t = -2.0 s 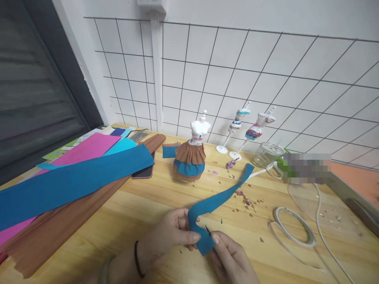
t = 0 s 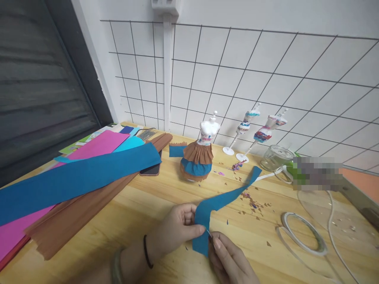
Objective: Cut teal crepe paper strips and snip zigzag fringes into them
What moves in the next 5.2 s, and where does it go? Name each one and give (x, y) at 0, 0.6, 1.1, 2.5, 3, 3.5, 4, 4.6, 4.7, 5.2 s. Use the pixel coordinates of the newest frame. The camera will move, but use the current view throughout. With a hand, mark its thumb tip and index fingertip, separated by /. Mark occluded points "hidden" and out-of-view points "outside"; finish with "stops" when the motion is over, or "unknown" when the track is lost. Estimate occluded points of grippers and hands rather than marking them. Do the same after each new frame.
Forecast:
small black thread snips: hidden (211, 238) (211, 238) (213, 237) (212, 236) (214, 234) (215, 233) (216, 231) (216, 232) (226, 240)
left hand: (211, 231)/(208, 223) (210, 229)/(206, 223) (210, 228)/(206, 223) (209, 225)/(205, 223) (208, 224)/(203, 225) (208, 225)/(203, 227) (209, 228)/(204, 226) (211, 231)/(205, 230) (211, 231)/(205, 229) (211, 235)/(210, 225)

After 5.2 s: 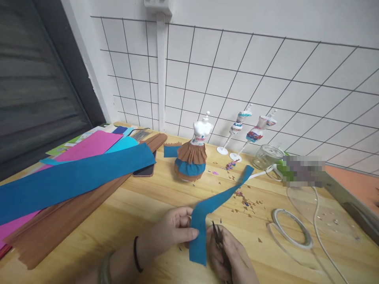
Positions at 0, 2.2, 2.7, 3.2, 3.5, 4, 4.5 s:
small black thread snips: (219, 239) (205, 239) (203, 240) (205, 238) (205, 237) (207, 236) (207, 234)
right hand: (220, 231)/(208, 238) (202, 264)/(203, 243) (208, 238)/(209, 257) (207, 237)/(205, 255) (205, 246)/(205, 254) (202, 249)/(202, 250) (211, 234)/(201, 246)

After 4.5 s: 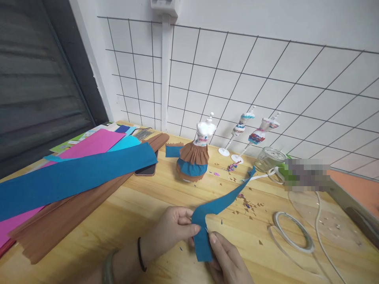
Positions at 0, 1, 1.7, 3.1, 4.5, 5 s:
narrow teal crepe paper strip: (205, 208) (205, 209) (203, 209) (204, 213) (230, 154) (231, 156)
small black thread snips: (208, 234) (211, 234) (218, 238) (229, 222) (255, 186) (246, 197)
left hand: (207, 228)/(204, 228) (207, 232)/(203, 233) (205, 229)/(201, 231) (210, 241)/(211, 235) (252, 184)/(243, 160) unknown
right hand: (212, 234)/(202, 246) (210, 231)/(209, 251) (220, 226)/(212, 245) (224, 218)/(213, 218) (266, 189)/(246, 187) (251, 199)/(242, 197)

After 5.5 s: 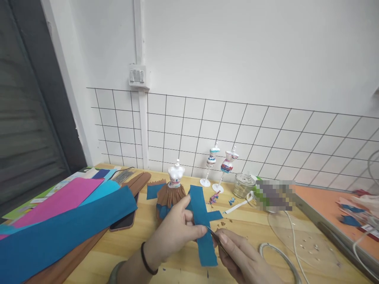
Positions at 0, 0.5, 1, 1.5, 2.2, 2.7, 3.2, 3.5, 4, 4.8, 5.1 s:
narrow teal crepe paper strip: (197, 201) (199, 203) (199, 203) (200, 203) (205, 206) (204, 209) (205, 207) (204, 206) (203, 207) (204, 210) (206, 215)
small black thread snips: (216, 237) (214, 238) (214, 237) (215, 237) (214, 237) (215, 236) (215, 234) (216, 234) (219, 232) (220, 228) (221, 226)
left hand: (213, 232)/(208, 203) (214, 233)/(211, 208) (215, 233)/(211, 207) (216, 234)/(211, 202) (210, 227)/(207, 203) (214, 230)/(213, 214) (212, 229)/(211, 213) (213, 229)/(212, 213) (215, 226)/(212, 207) stops
right hand: (219, 230)/(216, 251) (217, 230)/(213, 251) (217, 232)/(214, 254) (217, 231)/(216, 253) (218, 232)/(218, 255) (220, 231)/(220, 254) (219, 230)/(223, 252) (219, 230)/(221, 253) (221, 228)/(225, 250) (220, 225)/(220, 244) (221, 224)/(222, 244)

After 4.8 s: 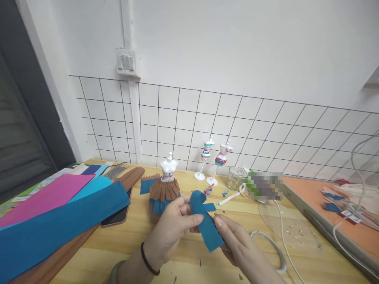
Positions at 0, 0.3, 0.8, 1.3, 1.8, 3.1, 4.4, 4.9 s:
narrow teal crepe paper strip: (197, 203) (198, 208) (201, 211) (202, 211) (200, 209) (195, 198) stops
small black thread snips: (213, 220) (213, 218) (210, 212) (208, 206) (228, 220) (212, 228) (208, 227) (208, 226)
left hand: (206, 215)/(204, 200) (206, 216)/(204, 202) (208, 217)/(205, 204) (208, 217)/(205, 207) (210, 215)/(207, 207) (203, 207)/(199, 213) (199, 208)/(191, 219) (199, 208)/(190, 218)
right hand: (212, 217)/(212, 235) (213, 216)/(214, 235) (214, 215)/(217, 235) (216, 216)/(219, 235) (212, 224)/(218, 231) (213, 221)/(213, 245) (209, 220)/(216, 245) (209, 220)/(217, 246)

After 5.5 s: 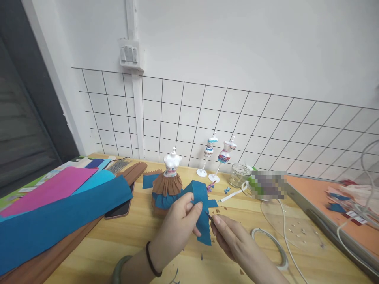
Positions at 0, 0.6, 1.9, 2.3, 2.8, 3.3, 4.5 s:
narrow teal crepe paper strip: (200, 193) (197, 193) (194, 204) (195, 197) (192, 196) (193, 196) (194, 200)
small black thread snips: (211, 219) (215, 216) (221, 208) (229, 218) (228, 218) (220, 213) (213, 221)
left hand: (206, 202)/(197, 211) (209, 205)/(202, 208) (213, 211)/(210, 209) (210, 206)/(206, 213) (207, 201)/(201, 209) (211, 204)/(204, 208) (209, 217)/(206, 211)
right hand: (214, 215)/(219, 239) (217, 211)/(220, 233) (225, 204)/(221, 225) (211, 225)/(219, 229) (211, 225)/(214, 226) (224, 209)/(215, 219) (215, 216)/(223, 239)

